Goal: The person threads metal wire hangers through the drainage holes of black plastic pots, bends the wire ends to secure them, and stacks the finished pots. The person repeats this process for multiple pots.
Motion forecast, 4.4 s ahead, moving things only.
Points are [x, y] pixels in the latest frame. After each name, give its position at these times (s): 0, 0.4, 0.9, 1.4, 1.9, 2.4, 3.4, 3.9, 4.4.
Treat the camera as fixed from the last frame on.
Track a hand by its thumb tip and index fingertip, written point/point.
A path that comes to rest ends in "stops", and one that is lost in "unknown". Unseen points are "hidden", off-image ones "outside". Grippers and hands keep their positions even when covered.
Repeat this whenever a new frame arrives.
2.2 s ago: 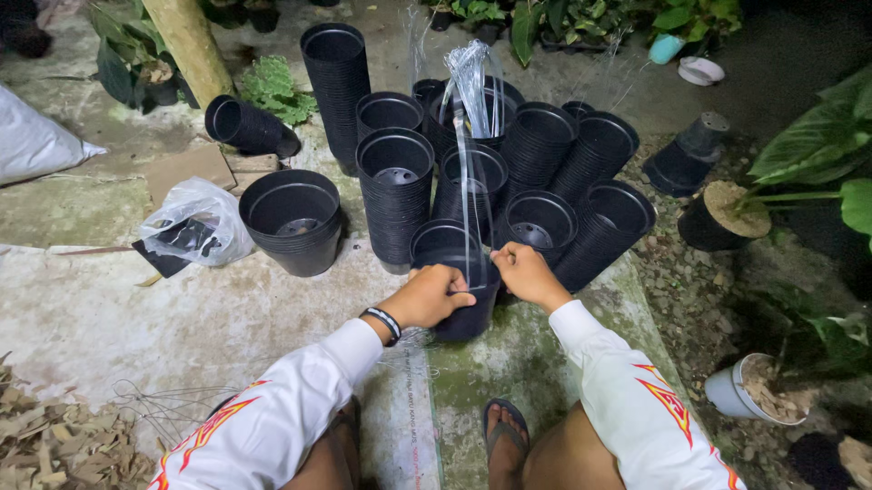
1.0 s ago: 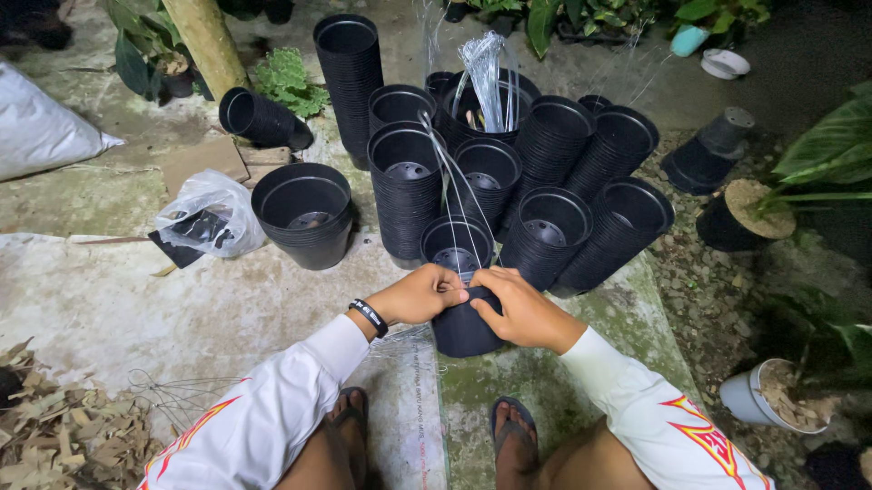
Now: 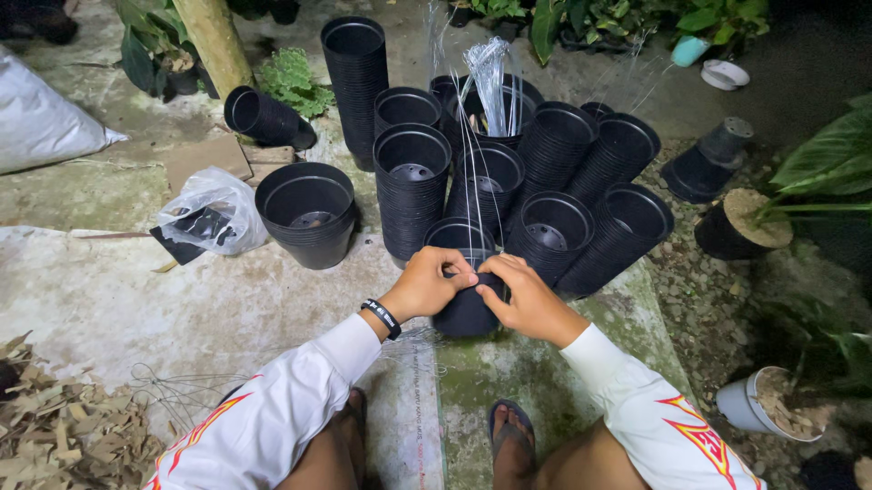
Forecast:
black plastic pot: [466, 302] [463, 278] [467, 353] [469, 364] [474, 394] [469, 392] [465, 396] [470, 344] [459, 203]
metal wire hanger: [471, 177] [518, 161] [497, 234] [503, 230] [501, 246] [495, 239] [511, 232] [538, 203] [638, 92]
left hand: [474, 278]/[470, 278] [480, 302]/[473, 301] [486, 378]/[483, 376] [496, 346]/[488, 348] [501, 343]/[493, 350] [498, 333]/[490, 345] [494, 342]/[502, 336] [477, 372]/[469, 359] [491, 266]/[488, 262]
right hand: [481, 291]/[481, 275] [494, 296]/[495, 289] [492, 367]/[496, 363] [498, 365]/[501, 362] [495, 378]/[500, 368] [504, 393]/[493, 379] [495, 392]/[499, 387] [505, 351]/[509, 352] [510, 238]/[520, 231]

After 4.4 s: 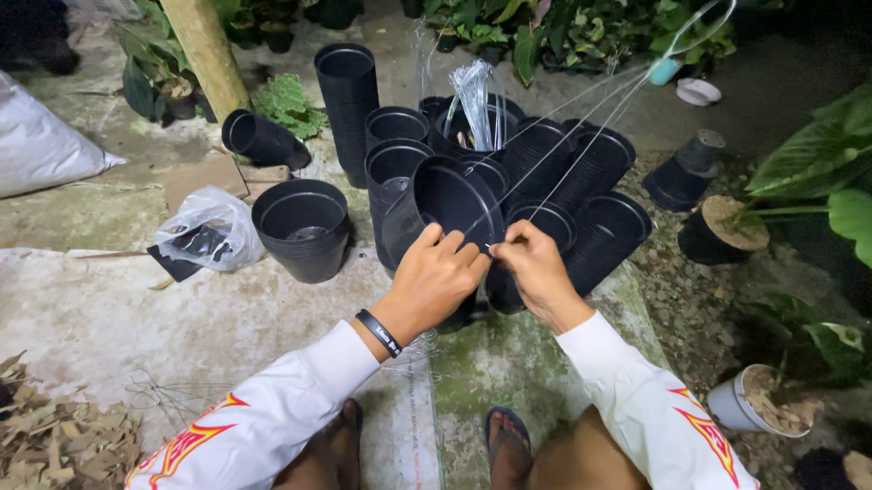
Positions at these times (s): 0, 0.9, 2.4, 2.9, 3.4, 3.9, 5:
black plastic pot: [443, 215] [442, 283] [450, 286] [436, 291] [435, 315] [420, 337] [363, 369]
metal wire hanger: [606, 109] [451, 228] [467, 196] [441, 188] [432, 186] [416, 220] [343, 231]
left hand: [473, 274]/[471, 271] [424, 253]/[407, 231] [415, 259]/[406, 262] [402, 266]/[392, 266] [422, 231]/[407, 209] [407, 156]/[413, 187] [322, 154]/[338, 174]
right hand: [493, 248]/[503, 241] [483, 282]/[483, 288] [479, 267]/[489, 273] [456, 268]/[472, 264] [432, 347]/[424, 329] [420, 381]/[411, 368] [378, 413]/[374, 403]

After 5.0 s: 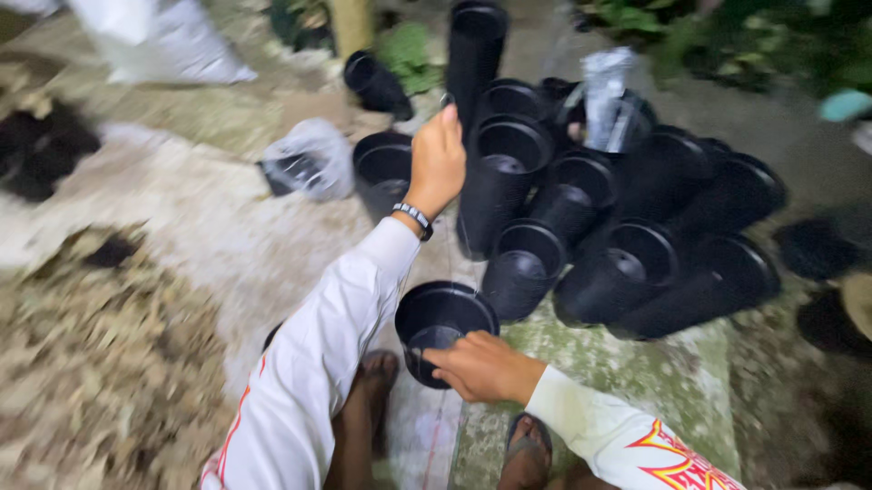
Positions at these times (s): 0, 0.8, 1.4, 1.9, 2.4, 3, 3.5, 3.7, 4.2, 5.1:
black plastic pot: [446, 331] [366, 345] [310, 365] [305, 359] [306, 355] [313, 362] [301, 356] stops
metal wire hanger: [447, 191] [333, 272] [262, 323] [258, 317] [255, 315] [265, 318] hidden hidden hidden [261, 307]
left hand: [450, 107]/[457, 131] [280, 305]/[264, 253] [256, 304]/[259, 293] [253, 301]/[257, 295] [251, 302]/[254, 292] [254, 301]/[258, 296] [281, 292]/[274, 260] [334, 280]/[337, 258] [423, 335]/[425, 326] [462, 380]/[464, 379]
right hand: [436, 374]/[433, 364] [374, 394]/[365, 387] [322, 412]/[309, 407] [307, 407]/[304, 398] [311, 401]/[307, 392] [298, 408]/[315, 399] [290, 385]/[291, 360] [273, 381]/[251, 366] [385, 369]/[377, 320] [459, 330]/[457, 330]

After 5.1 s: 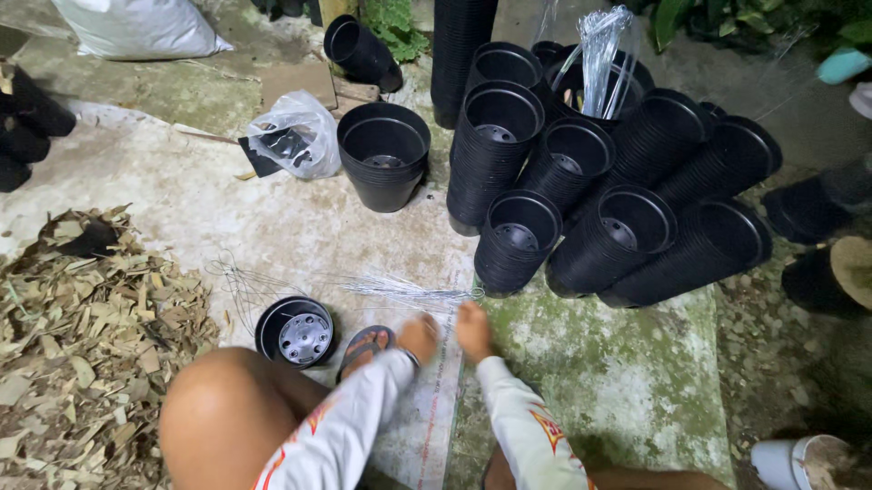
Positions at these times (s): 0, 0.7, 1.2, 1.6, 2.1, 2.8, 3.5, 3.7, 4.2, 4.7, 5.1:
metal wire hanger: hidden hidden hidden [439, 297] [427, 280] [438, 192] [467, 101] [464, 81] [471, 78] [475, 130] [473, 133]
left hand: [460, 351]/[462, 349] [481, 389]/[475, 391] [444, 389]/[440, 386] [447, 405]/[445, 399] [471, 398]/[470, 398] [486, 233]/[490, 230] [506, 166]/[511, 176] [506, 155]/[511, 160] [506, 153]/[505, 165] [488, 143]/[487, 155] [482, 136]/[485, 148]
right hand: [457, 301]/[456, 301] [465, 360]/[469, 360] [466, 321]/[476, 314] [478, 319]/[485, 314] [483, 276]/[485, 273] [518, 267]/[514, 268] [516, 211]/[521, 218] [517, 186]/[518, 206] [507, 192]/[511, 204] [506, 198]/[517, 209] [510, 206]/[521, 216]

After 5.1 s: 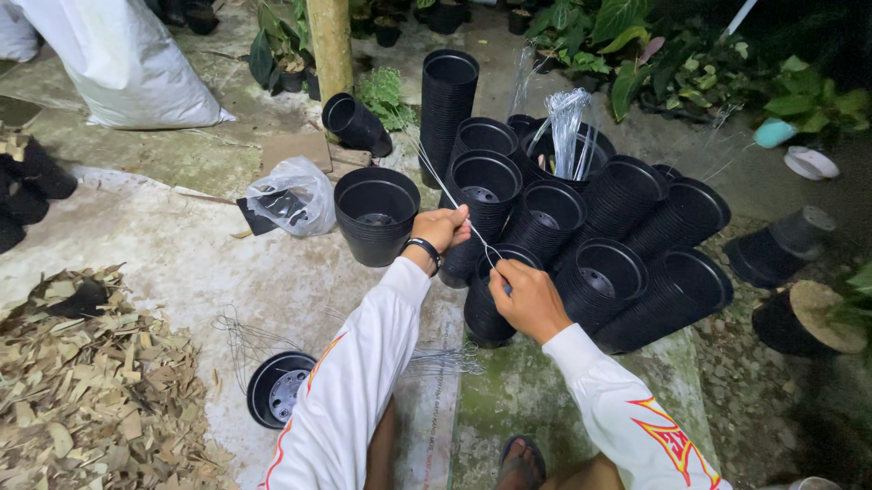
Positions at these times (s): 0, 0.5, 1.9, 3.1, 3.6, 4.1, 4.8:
metal wire hanger: [455, 207] [466, 227] [446, 246] [451, 240] [538, 277] [483, 267] [463, 258]
left hand: [463, 208]/[465, 218] [459, 203]/[462, 213] [425, 208]/[426, 214] [430, 175]/[429, 181] [528, 282]/[518, 281] [458, 202]/[459, 204] [402, 193]/[405, 194]
right hand: [492, 272]/[502, 281] [497, 279]/[508, 290] [491, 318]/[503, 325] [513, 382]/[510, 341] [567, 312]/[581, 280] [535, 352]/[526, 342] [540, 328]/[539, 324]

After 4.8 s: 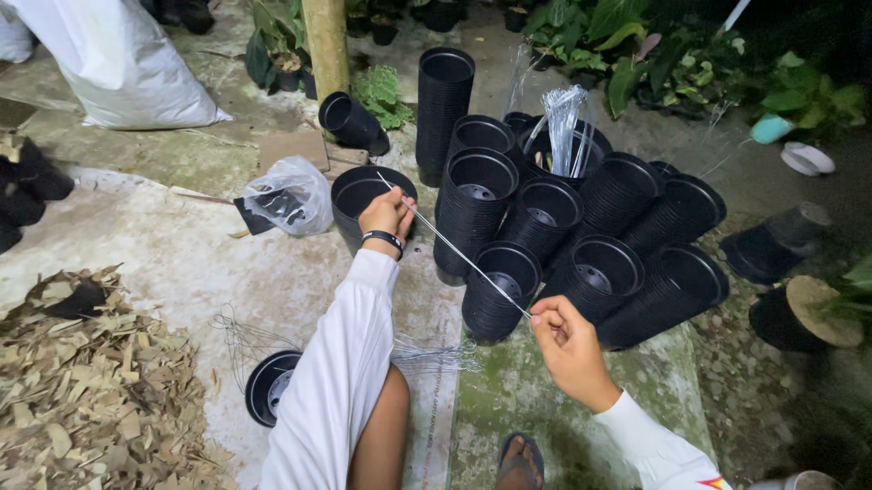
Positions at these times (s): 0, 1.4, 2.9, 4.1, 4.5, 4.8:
metal wire hanger: [458, 252] [522, 255] [451, 302] [542, 281] [556, 285] [568, 295]
left hand: [397, 189]/[401, 190] [517, 258]/[513, 254] [524, 289]/[529, 284] [534, 283]/[534, 279] [503, 281]/[498, 283] [504, 287]/[503, 286]
right hand: [534, 319]/[533, 315] [561, 302]/[572, 272] [537, 291]/[544, 292] [545, 282]/[548, 290] [623, 300]/[622, 303] [637, 314]/[637, 322]

